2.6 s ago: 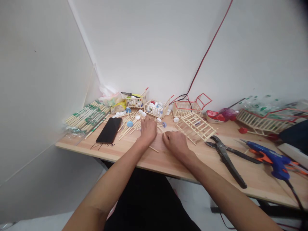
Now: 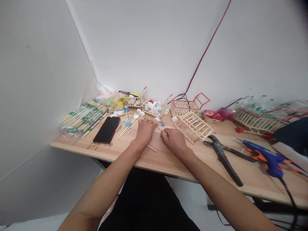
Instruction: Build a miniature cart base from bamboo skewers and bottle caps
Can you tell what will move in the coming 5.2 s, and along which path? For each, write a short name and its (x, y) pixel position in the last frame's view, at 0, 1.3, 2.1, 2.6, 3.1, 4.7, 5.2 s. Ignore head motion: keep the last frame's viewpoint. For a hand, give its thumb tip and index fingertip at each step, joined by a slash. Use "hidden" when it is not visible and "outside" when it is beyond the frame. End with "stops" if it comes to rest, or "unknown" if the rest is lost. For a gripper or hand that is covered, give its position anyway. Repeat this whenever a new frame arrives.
angled bamboo skewer piece: (160, 128) (160, 128) (160, 127) (160, 128) (162, 130) (165, 133) (165, 133)

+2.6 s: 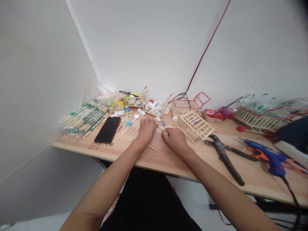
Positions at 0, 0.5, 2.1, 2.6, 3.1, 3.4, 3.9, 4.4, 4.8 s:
angled bamboo skewer piece: (161, 128) (162, 130) (166, 133) (166, 133) (166, 133) stops

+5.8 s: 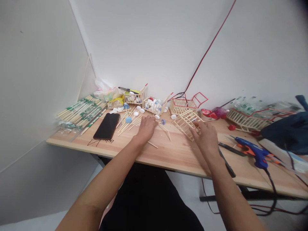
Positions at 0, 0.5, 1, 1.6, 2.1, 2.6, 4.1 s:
plain bamboo cart basket frame: (192, 123) (186, 128) (181, 129) (181, 128) (181, 129) (181, 129) (185, 128)
right hand: (191, 127)/(192, 124) (188, 133)/(188, 129) (183, 134)/(182, 130) (182, 134)/(181, 130) (181, 134)/(181, 130) (183, 134)/(183, 130) (162, 142)/(158, 136)

